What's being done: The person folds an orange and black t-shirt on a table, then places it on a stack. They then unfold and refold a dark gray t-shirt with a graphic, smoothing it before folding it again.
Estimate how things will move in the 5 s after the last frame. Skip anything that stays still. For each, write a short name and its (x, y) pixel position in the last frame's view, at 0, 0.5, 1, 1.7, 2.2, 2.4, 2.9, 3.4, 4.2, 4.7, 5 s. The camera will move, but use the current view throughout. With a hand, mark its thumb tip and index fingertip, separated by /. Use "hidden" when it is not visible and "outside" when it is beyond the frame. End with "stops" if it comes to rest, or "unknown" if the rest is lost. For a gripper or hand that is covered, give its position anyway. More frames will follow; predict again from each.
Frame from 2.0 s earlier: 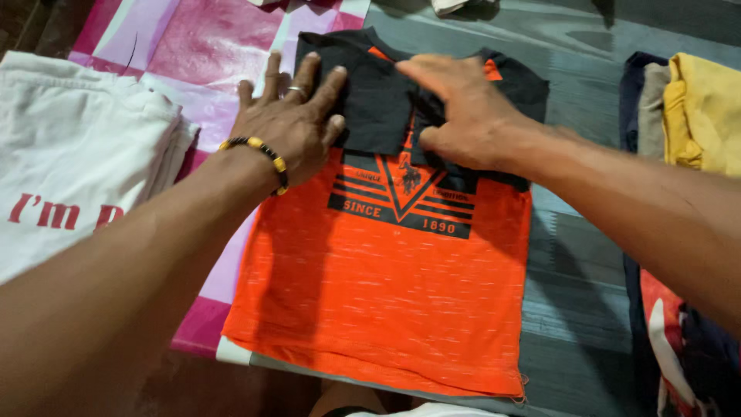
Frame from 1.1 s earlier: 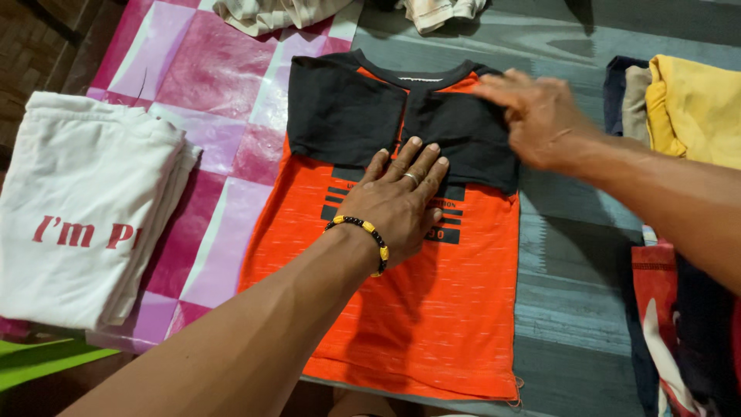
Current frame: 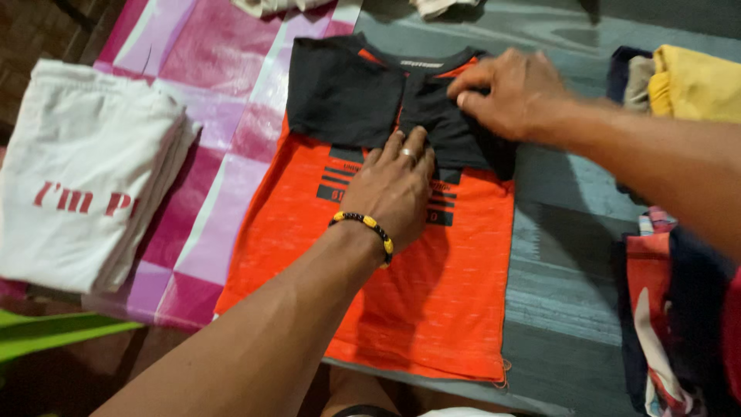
orange and black t-shirt: (382, 214) (393, 206) (392, 206) (395, 206) (393, 212) (390, 210) (388, 201) (346, 187) (335, 167) (321, 174) (312, 181)
left hand: (423, 190)/(429, 149) (427, 187)/(427, 147) (427, 193)/(424, 178) (521, 368)/(513, 308) (502, 378)/(513, 368) (502, 368)/(512, 347) (460, 387)/(461, 376) (317, 341)/(287, 366) (227, 276)/(209, 276) (238, 276)/(211, 283) (263, 281)/(261, 237)
right hand: (457, 99)/(451, 88) (433, 81)/(445, 79) (431, 74)/(444, 64) (507, 86)/(545, 59) (500, 101)/(521, 91) (505, 94)/(521, 59) (492, 37)/(490, 54) (410, 8)/(407, 7) (327, 29)/(349, 29) (330, 3)/outside (366, 148)/(336, 103)

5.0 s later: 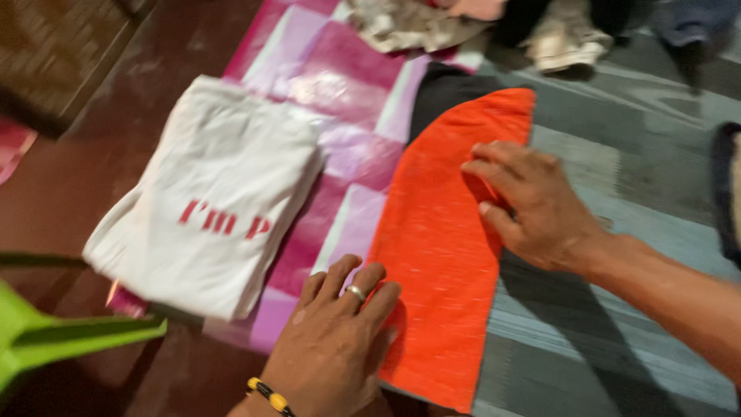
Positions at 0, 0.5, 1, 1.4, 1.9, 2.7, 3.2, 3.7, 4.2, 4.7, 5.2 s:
orange and black t-shirt: (446, 237) (446, 237) (435, 224) (520, 221) (566, 246) (570, 243) (534, 227) (469, 203) (448, 214) (472, 213) (472, 213)
left hand: (389, 334)/(394, 290) (386, 299)/(384, 272) (487, 385)/(452, 298) (407, 290)/(431, 265) (395, 231)/(424, 213) (573, 342)/(578, 253) (586, 309)/(584, 246) (510, 226)/(504, 208) (435, 215)/(440, 214) (387, 215)/(375, 227) (452, 202)/(455, 143)
right hand: (484, 211)/(466, 166) (500, 182)/(525, 119) (482, 139)/(504, 118) (621, 211)/(610, 207) (667, 306)/(645, 310) (706, 286)/(684, 277) (597, 189)/(595, 187) (456, 146)/(468, 154) (421, 179)/(428, 176) (504, 247)/(500, 179) (469, 245)/(487, 186)

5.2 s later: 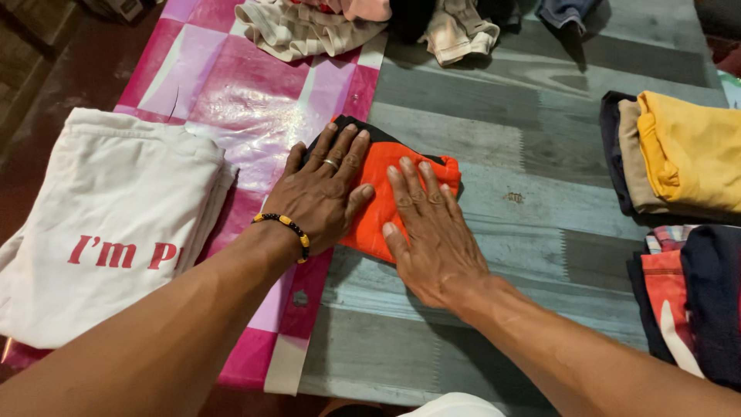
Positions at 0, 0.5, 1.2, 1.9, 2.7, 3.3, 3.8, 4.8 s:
orange and black t-shirt: (376, 191) (376, 191) (456, 222) (452, 219) (451, 227) (455, 234) (447, 229) (455, 233)
left hand: (369, 190)/(363, 134) (345, 171)/(309, 124) (406, 201)/(376, 192) (457, 209)/(413, 146) (395, 245)/(365, 263) (397, 168)/(377, 169) (392, 144)/(381, 141) (400, 254)/(382, 196)
right hand: (390, 229)/(398, 170) (429, 203)/(449, 153) (519, 196)/(523, 200) (465, 222)/(498, 174) (406, 161)/(397, 153) (457, 154)/(452, 146) (446, 203)/(451, 179) (445, 200)/(449, 179)

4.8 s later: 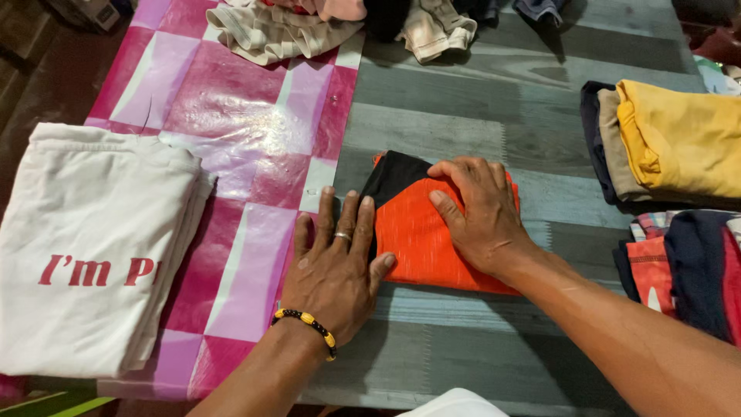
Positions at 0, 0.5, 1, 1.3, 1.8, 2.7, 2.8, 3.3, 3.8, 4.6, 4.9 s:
left hand: (390, 254)/(369, 195) (405, 239)/(397, 199) (465, 232)/(480, 165) (457, 236)/(470, 171) (452, 245)/(461, 175) (450, 244)/(460, 167) (453, 244)/(458, 169) (462, 232)/(453, 167) (418, 211)/(409, 154) (412, 231)/(380, 163) (369, 250)/(370, 202)
right hand: (433, 196)/(436, 174) (513, 202)/(509, 173) (508, 196)/(516, 189) (502, 199)/(517, 194) (505, 201)/(516, 194) (508, 199)/(501, 196) (508, 207)/(504, 205) (508, 192)/(496, 192) (511, 195)/(508, 190) (457, 248)/(505, 185) (489, 270)/(500, 209)

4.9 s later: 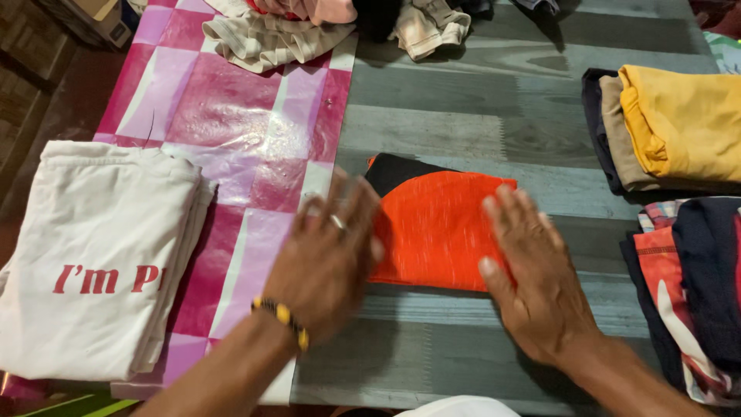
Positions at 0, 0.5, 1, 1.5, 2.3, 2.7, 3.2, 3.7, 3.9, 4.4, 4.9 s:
orange and black t-shirt: (434, 226) (434, 226) (433, 227) (439, 215) (460, 204) (602, 118) (710, 104) (736, 122) (724, 126) (731, 116) (731, 116)
left hand: (367, 250)/(367, 203) (359, 207)/(323, 216) (383, 211)/(350, 204) (377, 208)/(357, 153) (394, 156)/(408, 161) (529, 81)/(544, 89) (644, 52)/(651, 67) (666, 90)/(643, 98) (655, 86)/(629, 63) (698, 156)/(683, 100) (687, 169)/(683, 113)
right hand: (489, 266)/(498, 203) (512, 223)/(531, 202) (459, 207)/(491, 202) (470, 187)/(456, 172) (504, 163)/(478, 168) (656, 78)/(615, 83) outside/(701, 90) outside outside (719, 162)/(709, 104) (737, 170)/(714, 115)

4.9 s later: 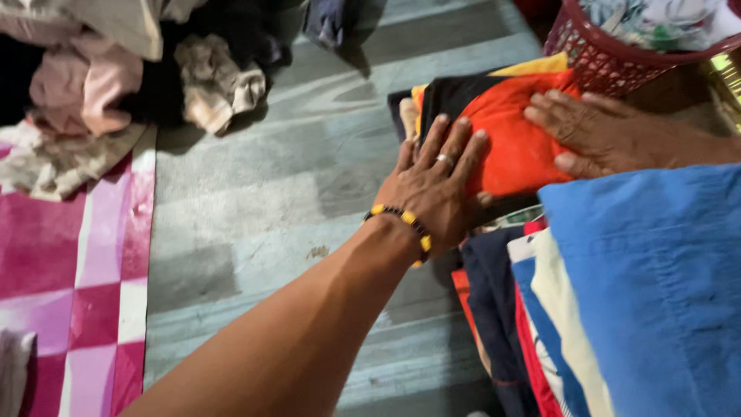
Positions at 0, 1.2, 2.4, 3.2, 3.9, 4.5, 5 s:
dark gray t-shirt: (324, 21) (347, 80) (287, 254) (177, 126) (258, 292) (275, 288) (277, 278)
left hand: (493, 194)/(482, 127) (258, 228)/(309, 210) (157, 250)/(141, 248) outside outside/(178, 402) (130, 307)/(108, 292) (103, 250)/(95, 255)
right hand: (563, 165)/(528, 108) (335, 112)/(334, 132) (278, 189)/(277, 168) (261, 131)/(265, 87) (425, 360)/(405, 329) (436, 363)/(415, 351) (340, 258)/(354, 227)

